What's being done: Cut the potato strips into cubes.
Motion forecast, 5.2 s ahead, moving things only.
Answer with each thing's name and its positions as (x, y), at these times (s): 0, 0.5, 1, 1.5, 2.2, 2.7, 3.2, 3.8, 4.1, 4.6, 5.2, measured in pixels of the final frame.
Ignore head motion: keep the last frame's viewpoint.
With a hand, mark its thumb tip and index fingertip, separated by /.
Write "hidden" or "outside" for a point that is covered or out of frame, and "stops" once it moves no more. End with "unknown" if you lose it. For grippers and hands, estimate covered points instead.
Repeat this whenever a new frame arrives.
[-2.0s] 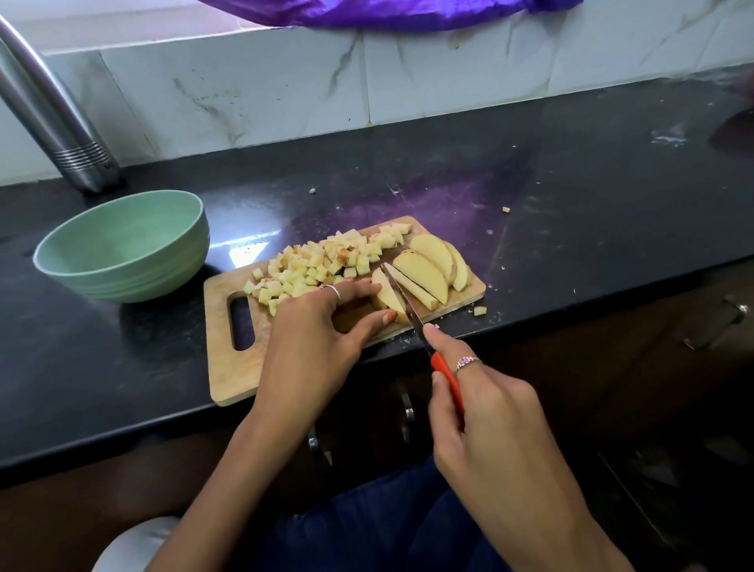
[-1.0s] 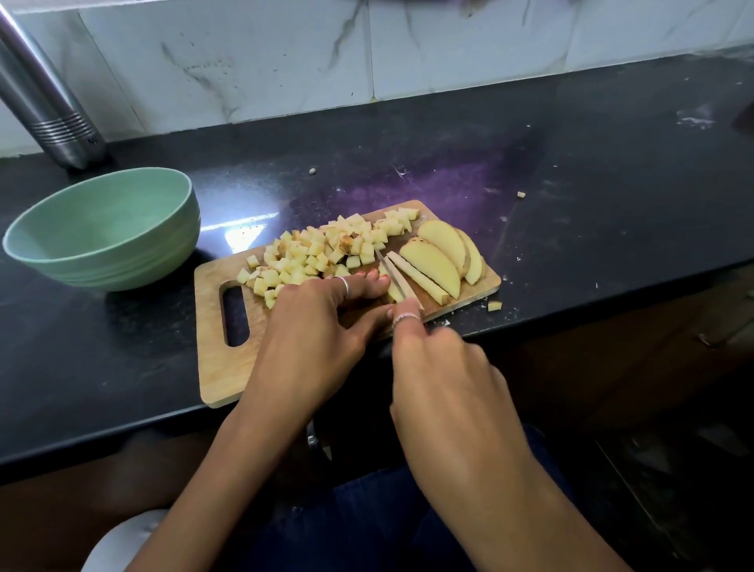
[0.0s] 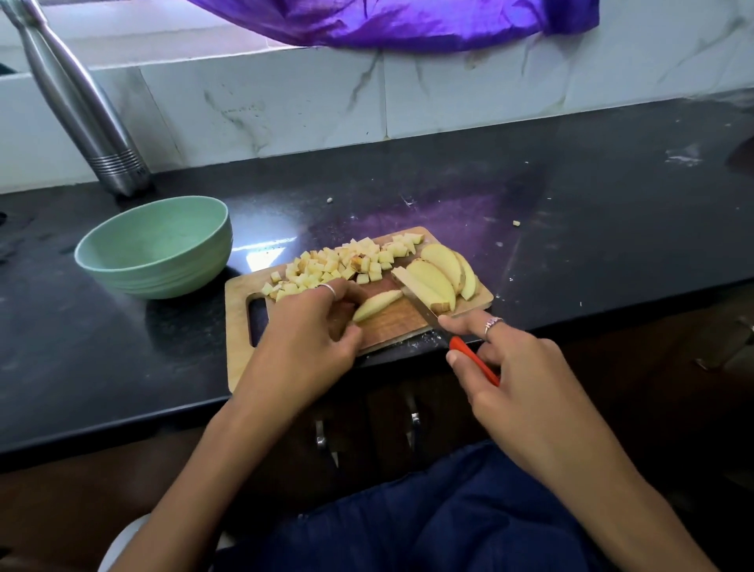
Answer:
knife with orange handle: (448, 336) (410, 319) (416, 320) (408, 327) (398, 324) (406, 315) (378, 314) (388, 333) (391, 336) (396, 340) (414, 319)
curved potato strip: (376, 304) (372, 305) (371, 306) (367, 308) (365, 306) (364, 307) stops
left hand: (355, 320)/(374, 299) (358, 314)/(352, 308) (359, 313)/(352, 307) (358, 315)/(352, 310) (358, 315)/(350, 309) (358, 314)/(352, 304) (354, 316)/(352, 308) stops
right hand: (446, 342)/(430, 306) (411, 334)/(396, 287) (432, 342)/(415, 277) (411, 343)/(393, 290) (405, 335)/(386, 281) (416, 345)/(404, 277) (401, 347)/(382, 283) (401, 338)/(401, 348) (400, 358)/(405, 337) (401, 348)/(411, 330) (429, 330)/(428, 300)

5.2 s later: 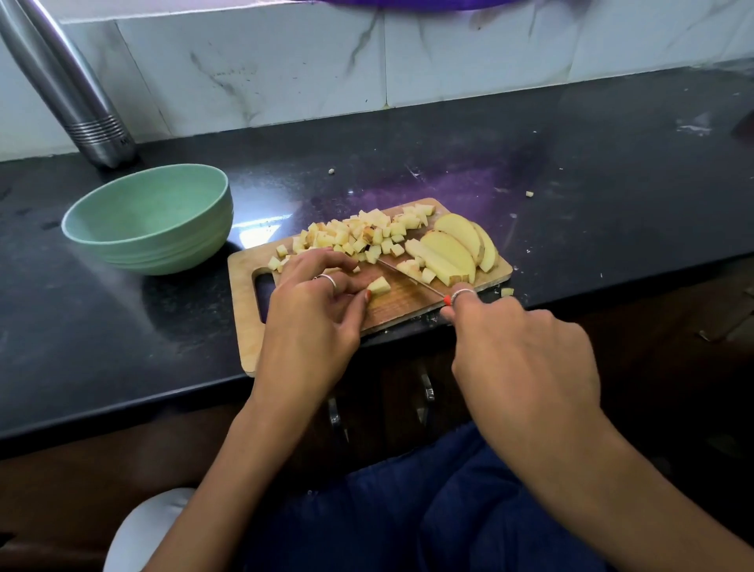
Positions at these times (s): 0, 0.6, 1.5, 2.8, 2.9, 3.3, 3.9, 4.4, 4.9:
knife with orange handle: (435, 292) (411, 308) (415, 311) (411, 315) (410, 316) (411, 313) (479, 327) (487, 334) (486, 336)
left hand: (363, 292)/(364, 284) (363, 293)/(365, 282) (362, 291)/(361, 284) (363, 290)/(357, 283) (362, 289)/(358, 283) (363, 288)/(358, 284) (405, 238)/(400, 223) (468, 285)/(417, 238) (453, 284)/(426, 238)
right hand: (451, 303)/(448, 273) (415, 315)/(416, 301) (418, 320)/(424, 311) (415, 326)/(429, 346) (413, 332)/(426, 331) (436, 324)/(431, 310) (489, 330)/(523, 372) (492, 335)/(513, 372) (490, 336)/(508, 371)

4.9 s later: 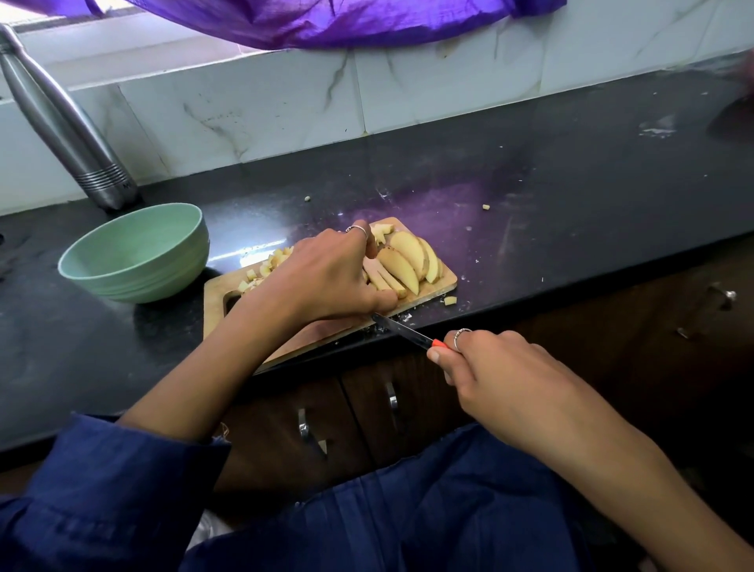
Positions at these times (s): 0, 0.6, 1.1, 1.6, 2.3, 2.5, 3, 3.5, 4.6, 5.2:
knife with orange handle: (422, 341) (422, 337) (422, 336) (425, 314) (402, 274) (408, 277) (397, 315) (382, 317) (371, 300) (352, 319)
straight potato strip: (376, 276) (363, 263) (364, 260) (344, 269) (311, 284) (303, 311) (327, 305) (332, 306) (324, 307) (324, 306)
left hand: (399, 295)/(375, 254) (376, 277)/(365, 247) (375, 268)/(368, 244) (362, 224)/(344, 212) (303, 293)/(295, 273) (308, 308)/(307, 293) (332, 300)/(335, 287) (335, 305)/(330, 294) (312, 315)/(304, 300) (319, 309)/(310, 299)
right hand: (424, 340)/(444, 372) (426, 336)/(449, 368) (427, 334)/(452, 367) (418, 309)/(425, 297) (396, 272)/(407, 262) (405, 278)/(417, 276) (403, 340)/(385, 287) (387, 358)/(377, 313) (382, 334)/(370, 297) (365, 391)/(357, 327)

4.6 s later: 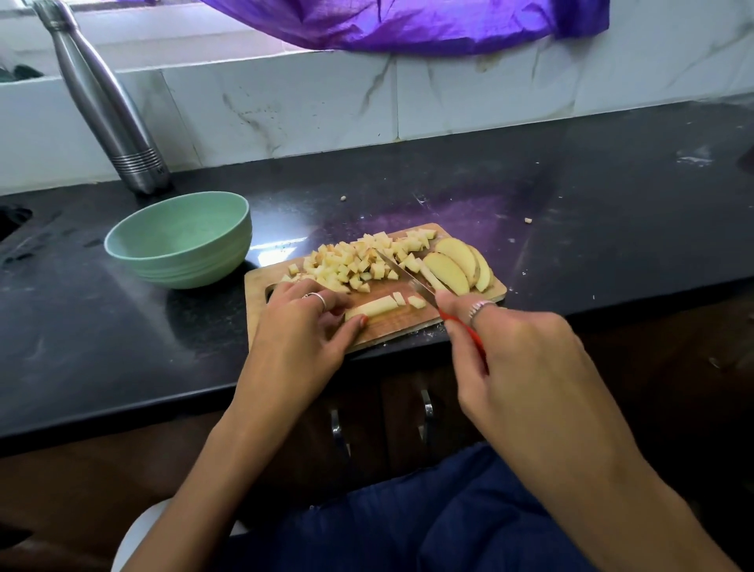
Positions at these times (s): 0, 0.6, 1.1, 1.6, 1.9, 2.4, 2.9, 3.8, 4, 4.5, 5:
knife with orange handle: (436, 303) (408, 322) (399, 326) (393, 335) (405, 325) (395, 329) (404, 361) (478, 327) (479, 329) (483, 327) (474, 286)
straight potato strip: (371, 308) (371, 306) (366, 309) (361, 309) (362, 310) (357, 315) (348, 311) hidden hidden hidden hidden
thin potato strip: (432, 277) (432, 277) (432, 277) (432, 277) (432, 277) (432, 277) (432, 277) (432, 277) (438, 284) (440, 283) (381, 210)
left hand: (361, 314)/(352, 299) (368, 309)/(359, 298) (361, 309)/(353, 300) (355, 311)/(349, 299) (354, 315)/(352, 301) (352, 317)/(348, 304) (342, 306)/(342, 301) (474, 300)/(433, 275) (468, 310)/(421, 279) (468, 289)/(424, 286) (358, 170)/(372, 197)
right hand: (445, 339)/(434, 301) (419, 396)/(413, 330) (414, 389)/(401, 335) (396, 373)/(383, 308) (414, 361)/(403, 326) (405, 373)/(393, 336) (416, 360)/(396, 302) (502, 340)/(502, 329) (500, 335)/(499, 329) (504, 339)/(500, 330) (489, 269)/(482, 256)

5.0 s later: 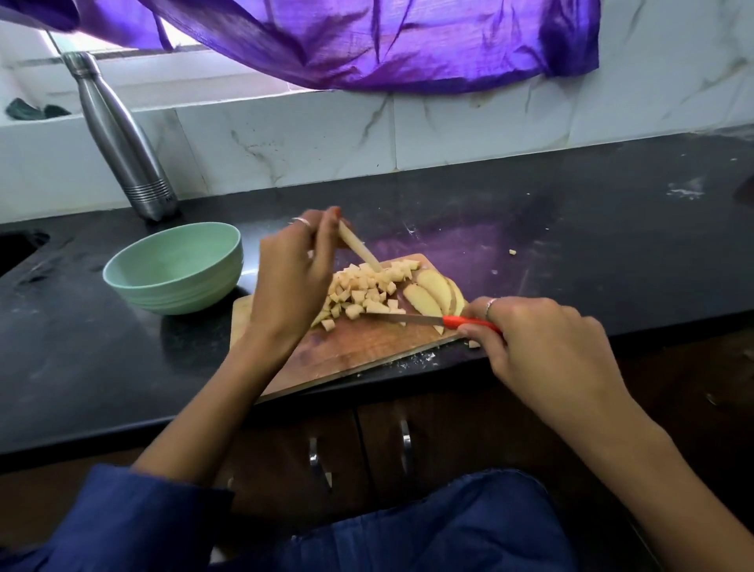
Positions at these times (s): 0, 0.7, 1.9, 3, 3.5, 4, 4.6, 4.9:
knife with orange handle: (442, 321) (453, 335) (414, 382) (396, 377) (375, 377) (367, 380) (339, 375) (318, 380)
thin potato strip: (357, 245) (329, 316) (342, 338) (334, 343) (322, 347) (314, 349) stops
left hand: (332, 209)/(349, 234) (297, 286)/(321, 292) (336, 335)/(333, 326) (322, 340)/(320, 330) (310, 345)/(310, 336) (309, 347)/(306, 338) stops
right hand: (454, 306)/(452, 291) (465, 331)/(469, 321) (421, 416)/(409, 383) (399, 421)/(398, 389) (372, 406)/(372, 387) (367, 418)/(367, 394) (340, 399)/(338, 373) (315, 379)/(314, 340)

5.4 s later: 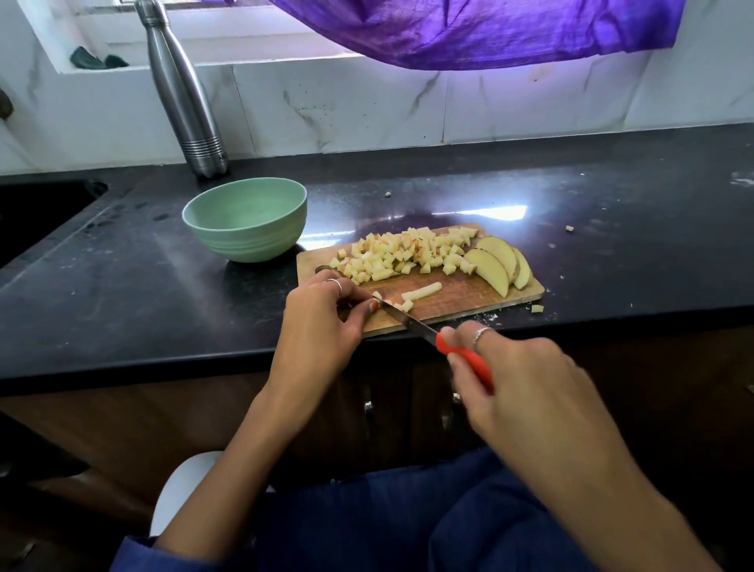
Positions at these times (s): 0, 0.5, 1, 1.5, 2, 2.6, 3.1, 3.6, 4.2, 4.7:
knife with orange handle: (434, 339) (477, 270) (493, 295) (502, 305) (516, 258) (506, 300) (524, 325) (518, 320) (461, 332) (450, 323)
half-moon potato slice: (489, 269) (489, 269) (489, 269) (492, 275) (403, 219) (407, 283) (422, 296) stops
left hand: (373, 298)/(373, 290) (368, 272)/(379, 267) (447, 241)/(451, 226) (480, 259)/(495, 262) (396, 218)/(401, 206) (388, 286)/(394, 273) (408, 302)/(414, 290) (428, 315)/(417, 297) (428, 313)/(416, 288) (426, 311)/(417, 291)
right hand: (441, 333)/(429, 302) (505, 280)/(508, 268) (515, 312)/(523, 304) (517, 320)/(519, 308) (535, 262)/(535, 250) (526, 299)/(522, 291) (547, 328)/(538, 345) (537, 329)/(532, 349) (461, 371)/(452, 322) (456, 384)/(451, 330)

